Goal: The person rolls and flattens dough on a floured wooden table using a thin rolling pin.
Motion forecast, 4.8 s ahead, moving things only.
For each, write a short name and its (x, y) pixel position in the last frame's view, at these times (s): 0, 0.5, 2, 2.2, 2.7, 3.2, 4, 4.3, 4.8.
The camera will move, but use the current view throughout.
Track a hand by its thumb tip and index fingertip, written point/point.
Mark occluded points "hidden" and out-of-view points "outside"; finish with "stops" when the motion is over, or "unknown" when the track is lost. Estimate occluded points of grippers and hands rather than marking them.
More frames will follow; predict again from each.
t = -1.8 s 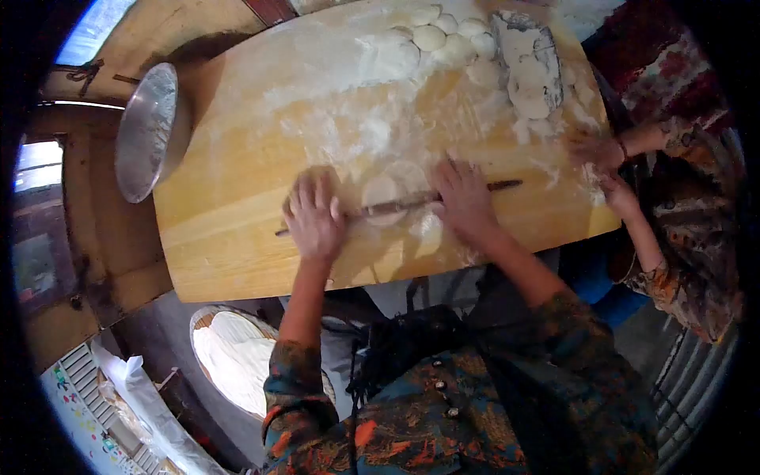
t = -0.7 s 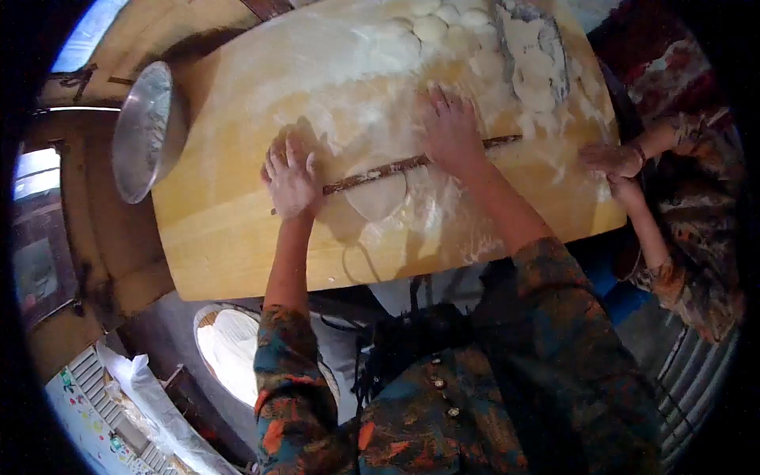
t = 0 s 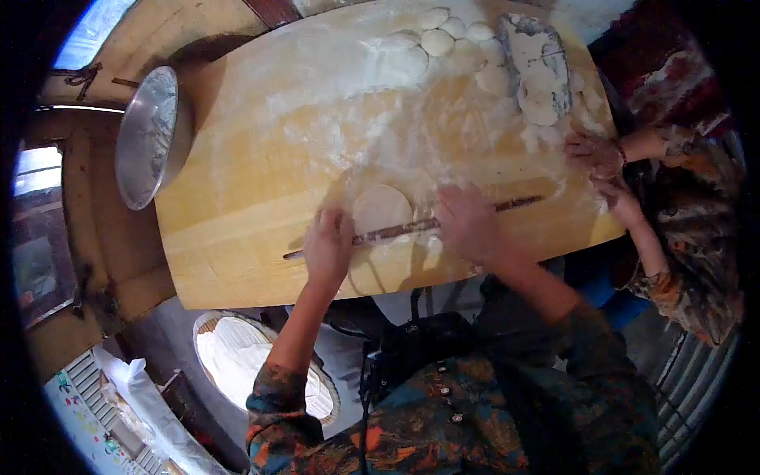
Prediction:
thin dark wooden rolling pin: (414, 227) (399, 217) (402, 228) (383, 197) (379, 171) (378, 197) (390, 195) stops
flat round sheet of dough: (382, 213) (378, 209) (379, 214) (376, 205) (373, 193) (379, 202) (379, 188) stops
left hand: (349, 223)/(342, 213) (333, 223)/(316, 196) (349, 218)/(345, 217) (303, 188)/(287, 175) (318, 154)/(300, 132) (301, 184)/(287, 171) (322, 216)/(305, 197) stops
right hand: (441, 230)/(437, 200) (423, 221)/(419, 181) (423, 235)/(421, 197) (401, 176)/(408, 139) (396, 142)/(400, 108) (412, 166)/(413, 128) (537, 75)/(548, 60) (516, 49)/(516, 34) (527, 90)/(527, 84)

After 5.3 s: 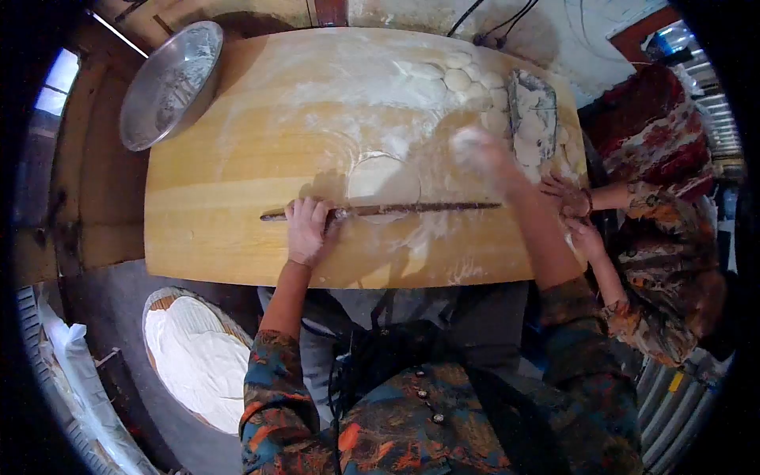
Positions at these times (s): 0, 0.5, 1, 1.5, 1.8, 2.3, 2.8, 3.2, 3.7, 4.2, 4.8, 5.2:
thin dark wooden rolling pin: (380, 210) (380, 224) (387, 170) (380, 206) (382, 199) (390, 214) (385, 207) (385, 184) (381, 189) (387, 186) (394, 188) (399, 233)
left hand: (336, 221)/(330, 205) (336, 227)/(334, 212) (362, 138)/(349, 124) (326, 188)/(314, 171) (340, 182)/(326, 154) (357, 192)/(350, 189) (327, 185)/(317, 159) (351, 166)/(346, 156) (323, 154)/(309, 134) (343, 159)/(338, 136) (374, 241)/(383, 224) (340, 246)/(343, 223)
right hand: (459, 145)/(450, 138) (389, 240)/(379, 212) (432, 167)/(438, 141) (423, 206)/(433, 174) (425, 206)/(433, 172) (423, 227)/(430, 193) (424, 202)/(431, 169) (422, 195)/(425, 161) (418, 167)/(430, 136) (422, 206)/(420, 177) (429, 202)/(432, 192) (439, 248)/(437, 238)

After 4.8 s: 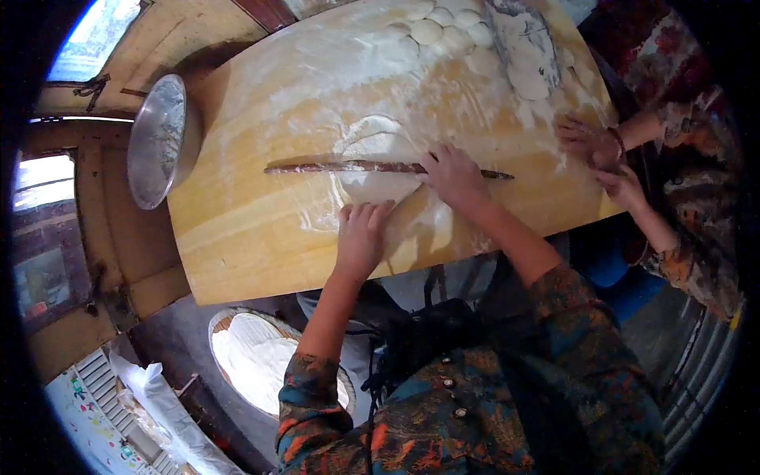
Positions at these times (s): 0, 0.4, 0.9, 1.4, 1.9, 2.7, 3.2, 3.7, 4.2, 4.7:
thin dark wooden rolling pin: (388, 167) (405, 213) (397, 164) (397, 238) (396, 188) (398, 208) (392, 191) (393, 210) (383, 205) (386, 164)
flat round sheet of dough: (380, 173) (381, 181) (384, 173) (382, 199) (384, 182) (376, 197) (375, 188) (376, 196) (371, 190) (364, 179)
left hand: (382, 228)/(387, 208) (349, 242)/(345, 218) (361, 147)/(347, 126) (328, 223)/(317, 217) (329, 154)/(309, 132) (319, 201)/(307, 190) (326, 197)/(304, 172) (331, 198)/(322, 197) (318, 212)/(300, 189) (287, 232)/(259, 231)
right hand: (430, 172)/(430, 161) (452, 218)/(448, 208) (439, 163)/(440, 132) (436, 250)/(432, 237) (441, 184)/(441, 149) (438, 203)/(439, 171) (432, 190)/(430, 155) (435, 210)/(434, 187) (435, 214)/(426, 177) (436, 175)/(431, 159)

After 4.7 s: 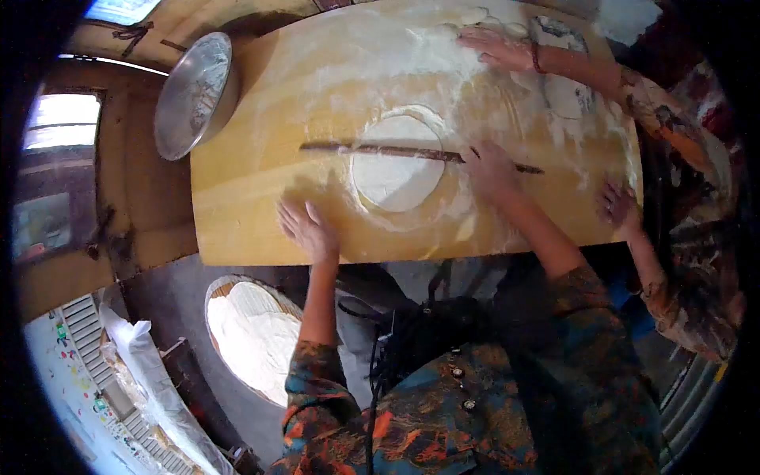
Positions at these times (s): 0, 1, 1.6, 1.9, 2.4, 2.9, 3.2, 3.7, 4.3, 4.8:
thin dark wooden rolling pin: (422, 153) (397, 168) (451, 204) (451, 187) (446, 136) (438, 89) (439, 131) (422, 129) (439, 146) (439, 207)
flat round sheet of dough: (398, 164) (408, 156) (443, 174) (440, 181) (434, 136) (428, 90) (431, 105) (429, 113) (434, 122) (436, 177)
left hand: (314, 202)/(284, 197) (396, 170)/(397, 155) (434, 224)/(445, 197) (432, 197)/(427, 167) (434, 130)/(420, 97) (394, 80)/(381, 61) (384, 143)/(382, 120) (405, 141)/(386, 135) (410, 146)/(426, 132) (425, 219)/(434, 198)
right hand: (467, 172)/(465, 156) (404, 199)/(406, 170) (461, 233)/(456, 202) (448, 197)/(456, 163) (440, 131)/(442, 101) (460, 90)/(461, 64) (478, 144)/(477, 120) (445, 165)/(439, 139) (451, 156)/(440, 136) (450, 230)/(447, 193)

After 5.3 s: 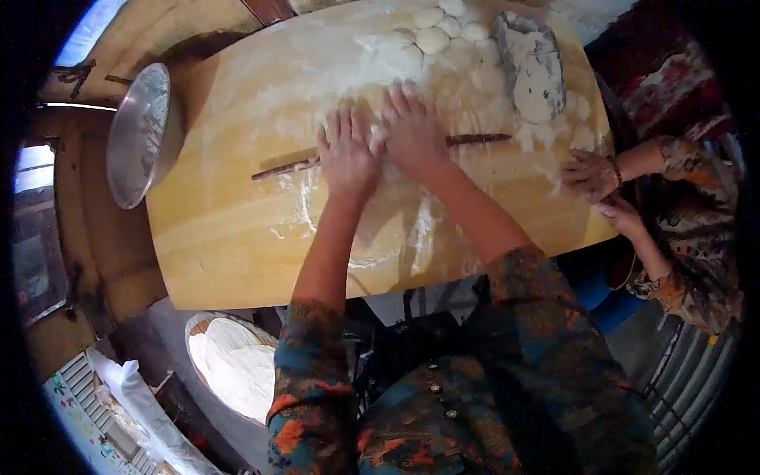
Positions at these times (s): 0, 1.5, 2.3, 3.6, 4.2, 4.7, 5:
thin dark wooden rolling pin: (381, 148) (377, 175) (419, 246) (374, 116) (399, 202) (388, 186) (407, 205)
flat round sheet of dough: (381, 147) (382, 146) (415, 217) (375, 112) (389, 163) (395, 153) (400, 173)
left hand: (385, 147)/(359, 116) (357, 184)/(342, 184) (407, 266)/(414, 244) (319, 135)/(303, 113) (325, 218)/(306, 206) (373, 182)/(371, 162) (379, 213)/(394, 194)
right hand: (391, 142)/(388, 108) (418, 205)/(404, 179) (443, 268)/(436, 237) (439, 115)/(436, 88) (460, 225)/(452, 206) (413, 212)/(409, 186) (427, 221)/(416, 203)

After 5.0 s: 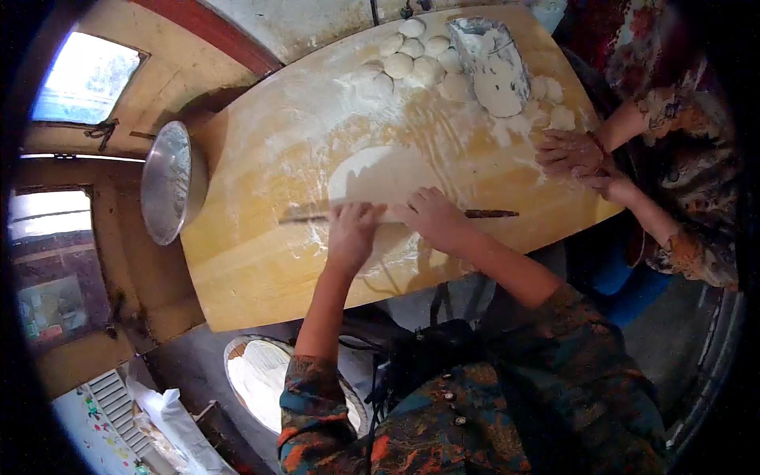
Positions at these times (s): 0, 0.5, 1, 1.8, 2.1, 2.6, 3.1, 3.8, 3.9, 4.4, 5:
thin dark wooden rolling pin: (399, 215) (403, 223) (401, 217) (385, 205) (388, 226) (357, 213) (357, 213) (357, 213) (357, 213) (356, 194) (405, 265)
flat round sheet of dough: (384, 186) (398, 209) (391, 197) (369, 173) (372, 183) (371, 182) (372, 177) (369, 184) (369, 184) (373, 172) (396, 225)
left hand: (371, 224)/(381, 205) (394, 256)/(377, 222) (407, 253)/(383, 215) (329, 236)/(321, 217) (319, 244)/(302, 236) (345, 226)/(335, 228) (343, 226)/(335, 228) (342, 225)/(335, 226) (343, 222)/(338, 225) (355, 212)/(365, 191) (406, 286)/(406, 260)
right hand: (414, 225)/(402, 210) (420, 247)/(415, 208) (411, 235)/(402, 200) (443, 195)/(431, 178) (442, 232)/(428, 217) (426, 189)/(423, 166) (483, 85)/(492, 81) (426, 157)/(415, 140) (422, 161)/(415, 144) (387, 223)/(381, 204) (430, 285)/(418, 258)

